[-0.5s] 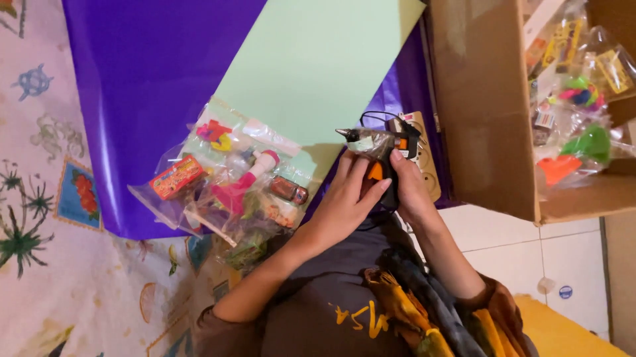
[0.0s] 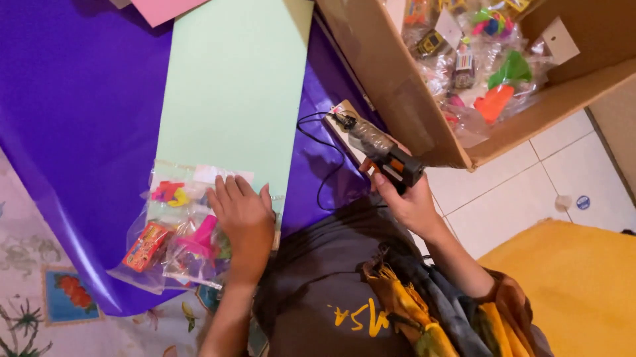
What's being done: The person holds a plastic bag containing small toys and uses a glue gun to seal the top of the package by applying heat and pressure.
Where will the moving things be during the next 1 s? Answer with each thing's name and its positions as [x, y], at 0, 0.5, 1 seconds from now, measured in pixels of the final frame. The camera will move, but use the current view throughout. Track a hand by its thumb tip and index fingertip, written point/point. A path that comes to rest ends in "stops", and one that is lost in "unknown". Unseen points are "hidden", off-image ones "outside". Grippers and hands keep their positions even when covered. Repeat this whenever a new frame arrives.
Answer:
black glue gun with orange trigger: [386, 155] [363, 172] [308, 156]
right hand: [370, 174]/[374, 138] [356, 187]/[366, 172] [331, 181]/[320, 149]

